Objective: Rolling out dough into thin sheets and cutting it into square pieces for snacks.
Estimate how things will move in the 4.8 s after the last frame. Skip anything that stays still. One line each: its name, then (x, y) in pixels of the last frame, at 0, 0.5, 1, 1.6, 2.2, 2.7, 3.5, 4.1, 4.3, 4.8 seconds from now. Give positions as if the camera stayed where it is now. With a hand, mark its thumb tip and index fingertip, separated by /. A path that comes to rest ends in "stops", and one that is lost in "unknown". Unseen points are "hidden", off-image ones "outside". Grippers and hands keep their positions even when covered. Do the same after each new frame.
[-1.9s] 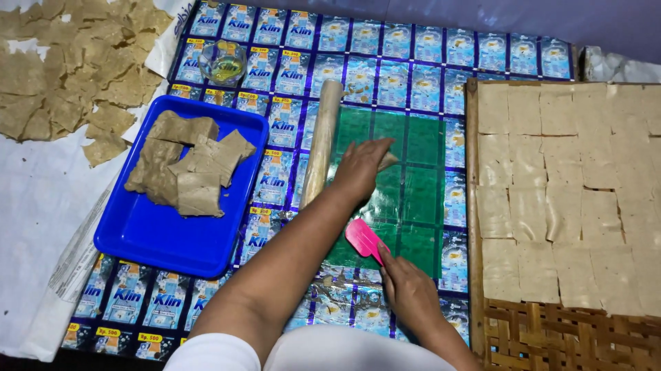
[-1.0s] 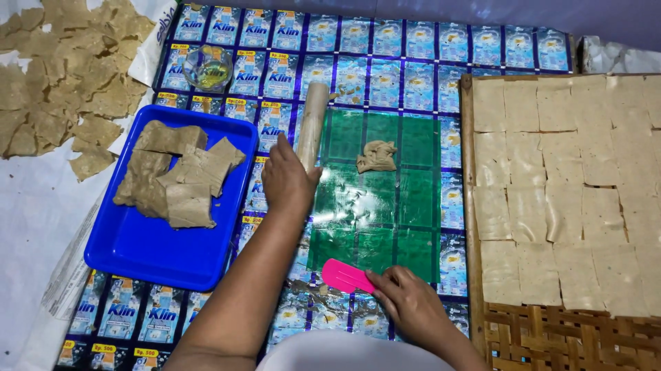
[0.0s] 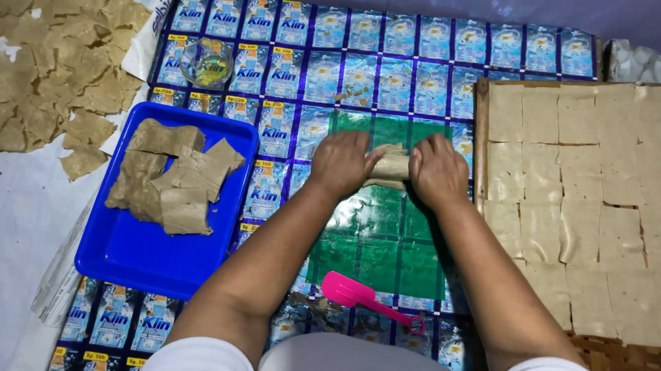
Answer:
wooden rolling pin: (387, 167) (382, 197) (369, 206) (383, 169) (387, 164) (386, 180) (382, 178) (383, 214) (380, 211) (385, 177)
small piece of tan dough: (387, 165) (386, 166) (382, 171) (388, 187) stops
left hand: (383, 154)/(364, 151) (365, 198)/(375, 179) (358, 221)/(360, 189) (371, 187)/(377, 152) (367, 139)/(361, 116) (372, 178)/(362, 144) (362, 162)/(354, 138) (338, 206)/(355, 186) (356, 206)/(353, 179) (359, 143)/(353, 114)
right hand: (413, 153)/(418, 157) (391, 151)/(401, 143) (399, 181)/(395, 171) (420, 152)/(424, 157) (421, 140)/(423, 110) (418, 171)/(438, 143) (413, 162)/(424, 135) (425, 217)/(425, 187) (409, 215)/(433, 183) (418, 145)/(431, 118)

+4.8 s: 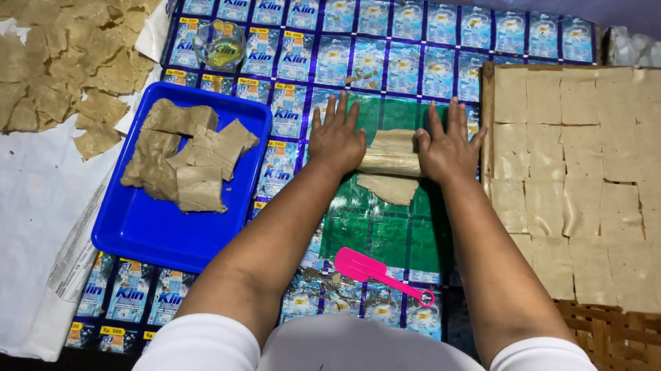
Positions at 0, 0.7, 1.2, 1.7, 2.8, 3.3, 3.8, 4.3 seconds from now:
wooden rolling pin: (388, 163) (383, 194) (384, 195) (378, 210) (390, 156) (383, 186) (386, 200) (383, 229)
left hand: (362, 129)/(355, 100) (361, 199)/(351, 165) (358, 182)/(350, 178) (355, 218)/(355, 185) (362, 115)/(351, 77) (357, 188)/(353, 158) (363, 159)/(356, 129) (361, 238)/(357, 207)
right hand: (422, 131)/(434, 103) (412, 205)/(445, 172) (422, 191)/(438, 169) (417, 221)/(440, 190) (424, 112)/(442, 84) (417, 188)/(439, 158) (422, 161)/(431, 138) (417, 235)/(442, 203)

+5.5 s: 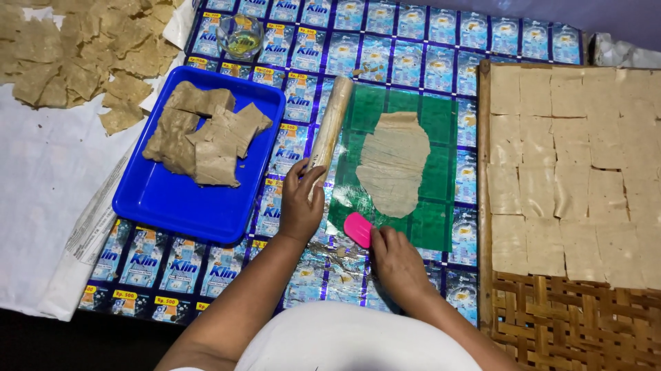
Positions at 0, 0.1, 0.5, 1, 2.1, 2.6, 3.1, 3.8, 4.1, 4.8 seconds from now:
pink plastic spatula: (374, 243) (378, 234) (443, 186) (482, 146) (410, 133) (470, 196) (447, 197) (424, 235) (410, 263) (407, 264)
right hand: (381, 253)/(374, 228) (383, 249)/(378, 223) (439, 191)/(437, 180) (466, 151)/(467, 149) (398, 138)/(397, 136) (457, 200)/(457, 196) (433, 198)/(434, 198) (421, 219)/(430, 225) (409, 247)/(419, 249) (406, 247)/(417, 251)

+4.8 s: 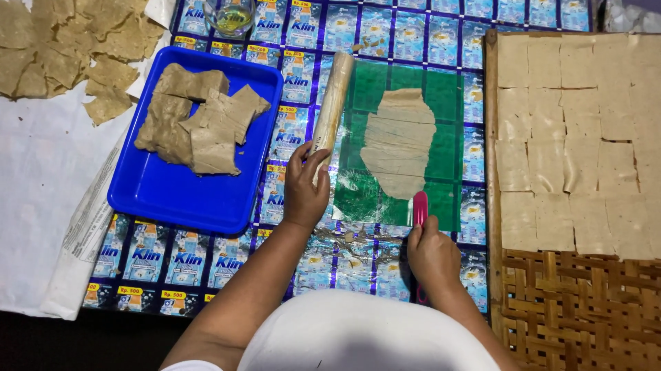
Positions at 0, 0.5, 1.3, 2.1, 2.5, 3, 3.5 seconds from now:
pink plastic spatula: (420, 242) (422, 214) (424, 176) (391, 227) (392, 194) (420, 145) (468, 216)
right hand: (416, 226)/(426, 230) (419, 197)/(427, 200) (423, 158)/(433, 158) (387, 211)/(395, 212) (389, 175)/(397, 177) (416, 134)/(423, 134) (462, 219)/(451, 202)

